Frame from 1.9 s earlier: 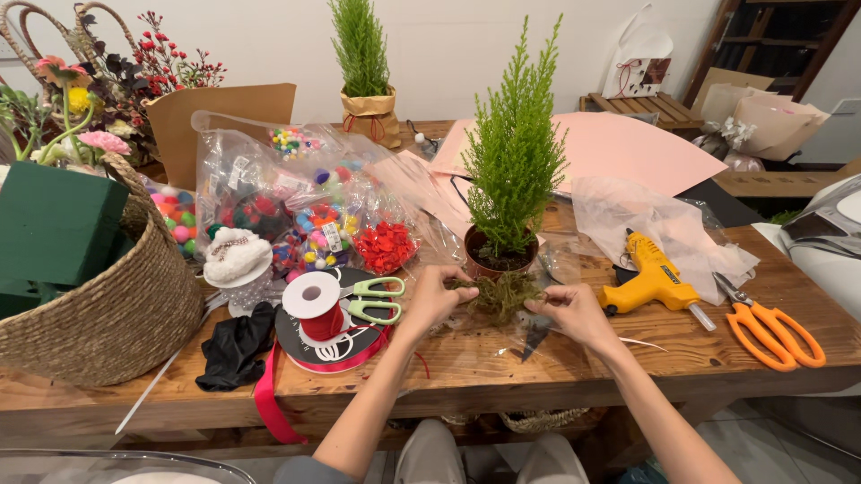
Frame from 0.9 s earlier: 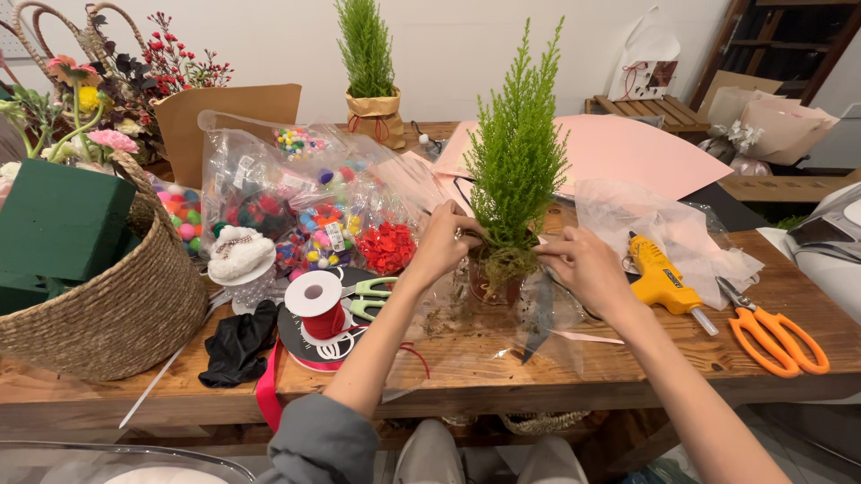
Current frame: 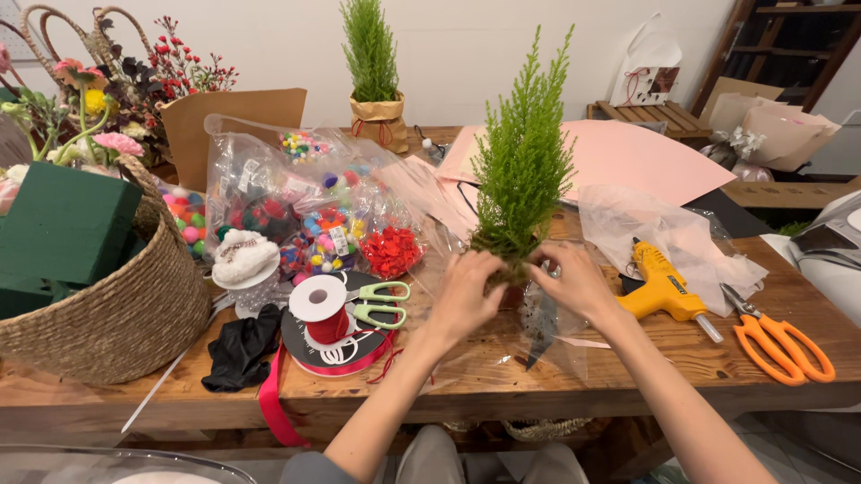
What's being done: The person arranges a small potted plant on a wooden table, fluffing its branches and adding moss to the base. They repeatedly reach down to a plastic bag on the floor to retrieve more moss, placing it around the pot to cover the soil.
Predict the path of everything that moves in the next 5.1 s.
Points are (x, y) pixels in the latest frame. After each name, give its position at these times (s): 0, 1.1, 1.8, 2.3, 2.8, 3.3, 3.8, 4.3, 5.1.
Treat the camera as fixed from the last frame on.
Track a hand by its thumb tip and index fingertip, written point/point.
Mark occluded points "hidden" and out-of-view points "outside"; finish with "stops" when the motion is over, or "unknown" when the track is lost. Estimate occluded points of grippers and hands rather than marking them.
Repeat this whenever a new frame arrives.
left hand: (506, 291)/(509, 275) (519, 277)/(502, 285) (460, 284)/(449, 255) (482, 245)/(486, 243) (484, 250)/(475, 211) (473, 201)/(465, 173) (489, 183)/(484, 174) (511, 122)/(497, 101) (521, 128)/(516, 121)
right hand: (526, 270)/(528, 268) (522, 277)/(525, 282) (516, 284)/(513, 269) (516, 270)/(512, 263) (522, 269)/(515, 275) (570, 194)/(574, 187) (537, 179)/(553, 164) (565, 145)/(565, 123) (526, 133)/(552, 98)

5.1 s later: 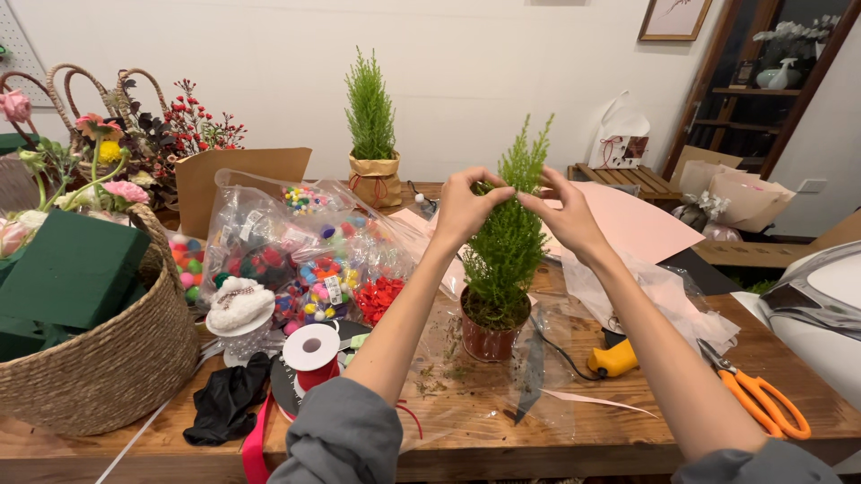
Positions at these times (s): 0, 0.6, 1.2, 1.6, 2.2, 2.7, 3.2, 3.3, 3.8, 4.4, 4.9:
left hand: (511, 191)/(506, 184) (503, 159)/(496, 156) (520, 195)/(515, 185) (511, 189)/(493, 153) (519, 171)/(508, 160) (488, 222)/(489, 205) (445, 239)/(449, 219) (458, 269)/(459, 243) (475, 264)/(473, 253) (462, 289)/(458, 277) (464, 302)/(463, 287)
right hand: (515, 196)/(538, 166) (534, 180)/(544, 162) (521, 203)/(527, 192) (511, 206)/(539, 167) (526, 185)/(533, 174) (546, 231)/(550, 211) (555, 265)/(559, 245) (522, 289)/(538, 267) (523, 282)/(526, 274) (528, 318)/(528, 311) (534, 292)/(530, 285)

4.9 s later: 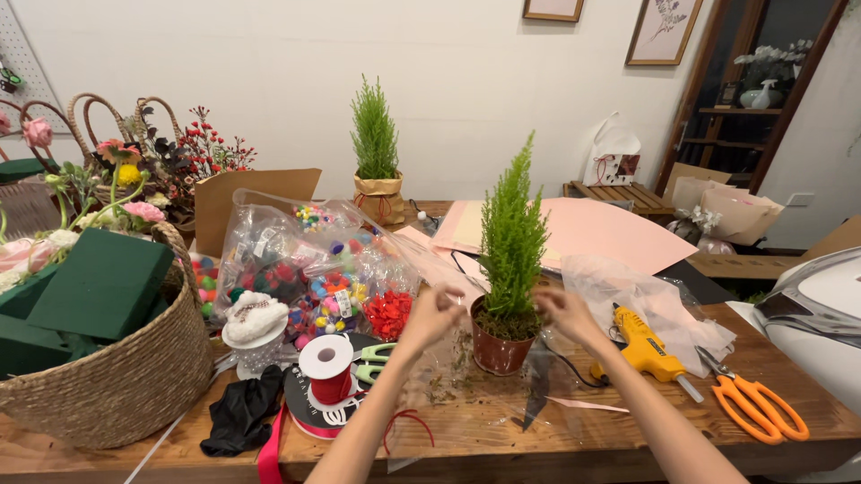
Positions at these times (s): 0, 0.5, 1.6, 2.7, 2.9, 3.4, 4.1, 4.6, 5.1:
left hand: (466, 310)/(465, 297) (513, 273)/(498, 244) (501, 259)/(498, 252) (494, 254)/(488, 251) (468, 253)/(467, 246) (486, 291)/(483, 286) (469, 314)/(468, 300) (467, 315)/(466, 308) (507, 346)/(501, 343)
right hand: (533, 301)/(528, 294) (508, 266)/(523, 253) (504, 250)/(535, 218) (520, 244)/(532, 245) (517, 245)/(531, 239) (564, 240)/(556, 238) (536, 325)/(533, 324) (508, 365)/(517, 348) (515, 343)/(517, 341)

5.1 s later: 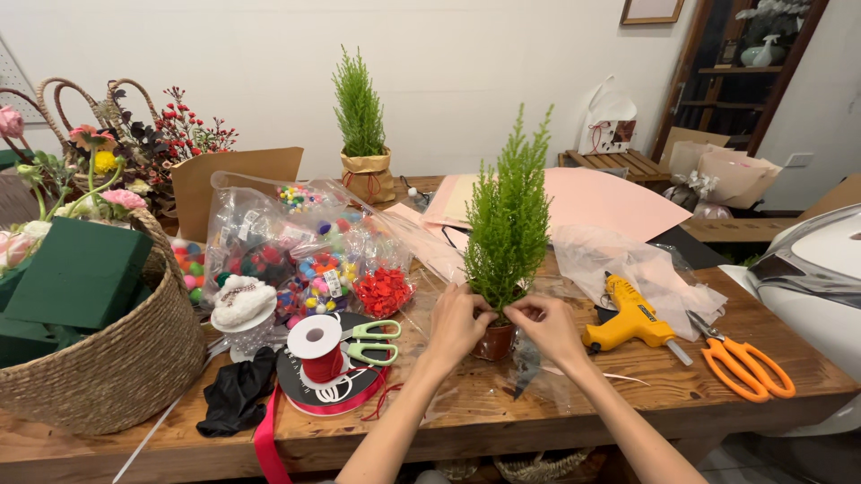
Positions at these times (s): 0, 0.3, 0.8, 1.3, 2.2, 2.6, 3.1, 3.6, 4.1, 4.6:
small conifer in a brown plastic pot: (504, 255) (505, 255) (500, 255) (498, 256) (506, 248) (496, 244) (491, 236) stops
left hand: (496, 318)/(490, 315) (474, 319)/(468, 314) (490, 316)/(481, 317) (485, 319)/(471, 304) (494, 301)/(478, 272) (500, 291)/(487, 276) (541, 378)/(556, 374) outside outside outside
right hand: (504, 315)/(507, 313) (524, 295)/(534, 278) (505, 308)/(506, 305) (497, 324)/(512, 316) (513, 309)/(527, 291) (503, 306)/(507, 292) (670, 339)/(661, 326) outside outside outside

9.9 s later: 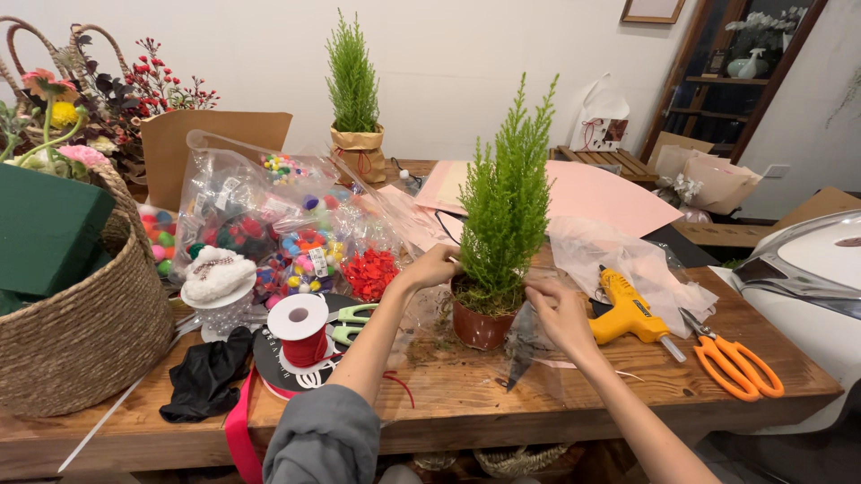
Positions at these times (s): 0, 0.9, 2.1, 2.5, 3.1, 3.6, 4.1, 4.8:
left hand: (464, 268)/(472, 265) (462, 286)/(468, 282) (460, 309)/(456, 301) (463, 285)/(467, 285) (455, 283)/(450, 283) outside outside outside
right hand: (528, 286)/(522, 279) (525, 297)/(507, 293) (525, 291)/(521, 291) (510, 311)/(512, 312) (517, 297)/(516, 297) (708, 364)/(688, 369) outside outside

